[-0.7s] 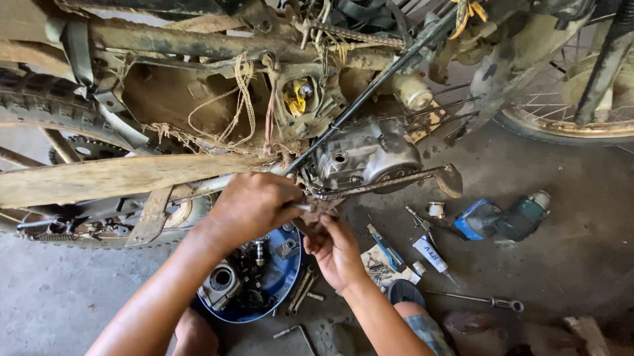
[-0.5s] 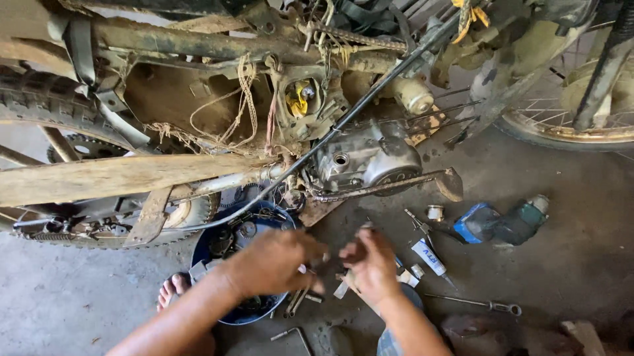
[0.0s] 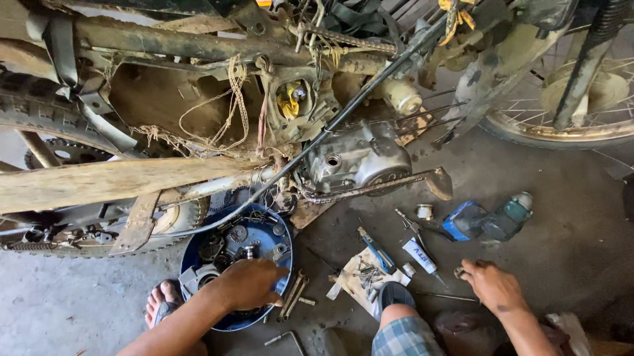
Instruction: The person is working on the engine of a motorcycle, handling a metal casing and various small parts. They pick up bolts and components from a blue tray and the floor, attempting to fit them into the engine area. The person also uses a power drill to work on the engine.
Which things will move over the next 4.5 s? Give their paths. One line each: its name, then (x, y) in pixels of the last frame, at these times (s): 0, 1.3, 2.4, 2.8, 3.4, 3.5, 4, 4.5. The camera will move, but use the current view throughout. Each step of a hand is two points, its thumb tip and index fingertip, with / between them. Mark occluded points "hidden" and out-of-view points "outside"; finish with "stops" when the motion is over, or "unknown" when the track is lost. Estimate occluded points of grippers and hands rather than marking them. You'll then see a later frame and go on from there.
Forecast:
left hand: (279, 307)/(284, 278) (387, 202)/(385, 186) unknown
right hand: (461, 274)/(463, 263) (387, 205)/(381, 207) (383, 183)/(373, 171) (386, 181)/(374, 168) (376, 185)/(383, 174) (380, 190)/(391, 178) (361, 229)/(360, 227) (359, 280)/(347, 262)

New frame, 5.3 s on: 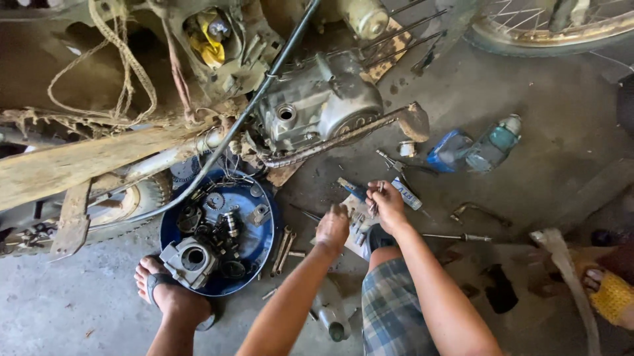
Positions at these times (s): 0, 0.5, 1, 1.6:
bunch of long metal bolts: (376, 200) (390, 215) (386, 194) (380, 170)
small dark bolt: hidden hidden (336, 198) (323, 174)
left hand: (345, 224)/(343, 215) (363, 231)/(359, 221) (331, 207)/(330, 206) (314, 182)/(312, 176)
right hand: (371, 193)/(370, 185) (386, 192)/(379, 193) (365, 188)/(369, 172) (334, 182)/(335, 172)

